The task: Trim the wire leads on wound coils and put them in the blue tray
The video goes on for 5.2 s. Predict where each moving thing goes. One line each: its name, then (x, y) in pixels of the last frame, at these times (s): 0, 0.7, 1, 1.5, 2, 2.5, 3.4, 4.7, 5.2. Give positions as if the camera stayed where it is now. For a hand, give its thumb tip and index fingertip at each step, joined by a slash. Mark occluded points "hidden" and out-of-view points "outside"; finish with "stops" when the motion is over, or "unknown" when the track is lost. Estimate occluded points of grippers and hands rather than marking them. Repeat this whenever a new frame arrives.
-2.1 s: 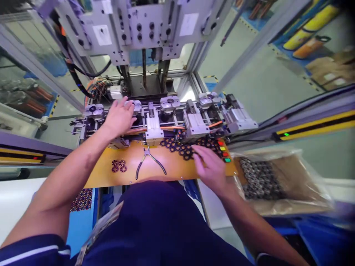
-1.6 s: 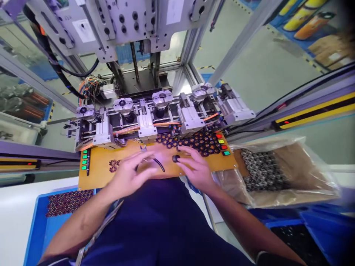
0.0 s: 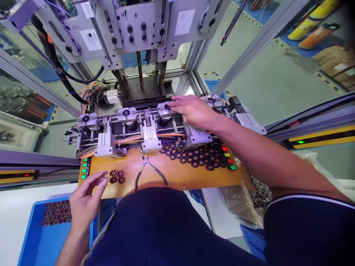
black unwound stator core: hidden hidden hidden hidden (159, 191) (176, 151) (209, 96) (207, 98) (211, 103)
left hand: (107, 182)/(103, 173) (125, 189)/(123, 179) (128, 192)/(127, 182) (154, 183)/(155, 173) (159, 201)/(161, 184) (132, 190)/(129, 174) (113, 185)/(106, 179) (107, 188)/(103, 181) (103, 190)/(97, 181)
right hand: (181, 112)/(168, 111) (177, 112)/(166, 111) (196, 115)/(179, 105) (177, 165)/(176, 161) (165, 196)/(160, 197) (180, 156)/(175, 156) (217, 96)/(209, 99) (225, 104)/(206, 101) (260, 154)/(254, 149)

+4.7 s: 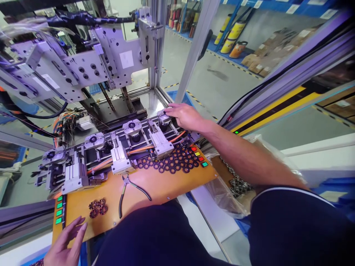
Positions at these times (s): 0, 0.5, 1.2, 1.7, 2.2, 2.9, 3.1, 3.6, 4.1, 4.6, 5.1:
red wire-wound coil: (94, 214) (94, 214) (94, 214) (79, 236) outside outside outside outside outside outside outside
left hand: (85, 227)/(81, 219) (84, 230)/(76, 221) (99, 222)/(88, 214) (79, 239)/(73, 233) outside outside outside outside outside outside outside
right hand: (177, 116)/(164, 116) (213, 153)/(211, 148) (201, 168)/(209, 174) unknown

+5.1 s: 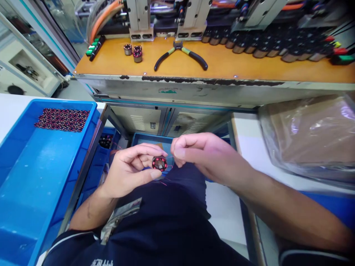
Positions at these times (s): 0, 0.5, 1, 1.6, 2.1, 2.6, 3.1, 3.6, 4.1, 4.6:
red wire-wound coil: (160, 164) (160, 168) (163, 174) (166, 179) (165, 180) (163, 184) (163, 179) (167, 168) (165, 163) (170, 169)
left hand: (163, 175)/(165, 157) (164, 179)/(167, 162) (163, 188)/(167, 165) (168, 198)/(172, 170) (170, 207)/(174, 171) (164, 208)/(170, 177) (166, 201)/(171, 175) (169, 193)/(169, 154) (162, 192)/(158, 172) (168, 177)/(169, 166)
right hand: (171, 155)/(178, 163) (176, 165)/(185, 167) (166, 163)/(179, 166) (174, 172)/(179, 183) (174, 178)/(180, 189) (183, 184)/(173, 181) (175, 182)/(173, 183) (177, 168)/(175, 173) (179, 162)/(176, 167) (183, 172)/(182, 175)

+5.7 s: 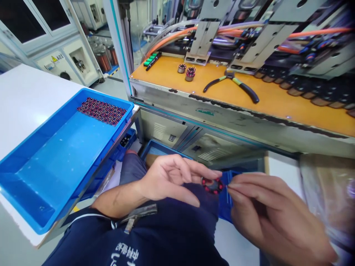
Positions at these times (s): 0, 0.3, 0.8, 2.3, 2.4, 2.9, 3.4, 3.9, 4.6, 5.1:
red wire-wound coil: (212, 185) (215, 196) (215, 189) (214, 174) (215, 176) (223, 173) (215, 172) (201, 166) (184, 160) (170, 151)
left hand: (203, 211)/(191, 180) (212, 194)/(216, 189) (209, 188)/(193, 172) (212, 190)/(214, 174) (213, 193)/(216, 176) (196, 165)/(197, 155) (211, 185)/(223, 170) (199, 177)/(212, 170) (183, 171)/(193, 166) (170, 160)/(175, 154)
right hand: (226, 187)/(224, 190) (228, 192)/(222, 194) (238, 190)/(233, 193) (246, 183)/(215, 185) (233, 182)/(210, 183) (223, 172)/(232, 171) (228, 190)/(228, 190) (240, 190)/(241, 193) (235, 95)/(236, 95) (217, 93)/(227, 88)

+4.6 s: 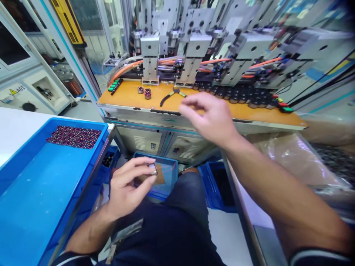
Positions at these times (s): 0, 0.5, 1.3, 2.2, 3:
cutting pliers with black and yellow-green handles: (175, 94) (180, 98) (179, 189) (177, 192) (180, 198)
red wire-wound coil: (152, 170) (140, 165) (151, 166) (152, 168) (151, 173)
left hand: (154, 180)/(157, 173) (142, 173)/(143, 167) (152, 174)/(155, 167) (152, 177)/(155, 169) (151, 183)/(138, 174)
right hand: (174, 112)/(176, 111) (171, 108)/(177, 103) (183, 211)/(173, 177) (181, 207)/(169, 179) (190, 222)/(172, 184)

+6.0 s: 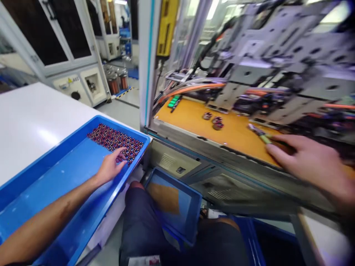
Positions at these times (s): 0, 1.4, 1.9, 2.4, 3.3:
cutting pliers with black and yellow-green handles: (267, 140) (329, 155) stops
red wire-wound coil: (218, 125) (256, 233) outside outside outside
left hand: (128, 160)/(130, 149) (280, 263)/(309, 238) outside outside/(318, 265) outside
right hand: (269, 144)/(267, 139) outside outside outside outside

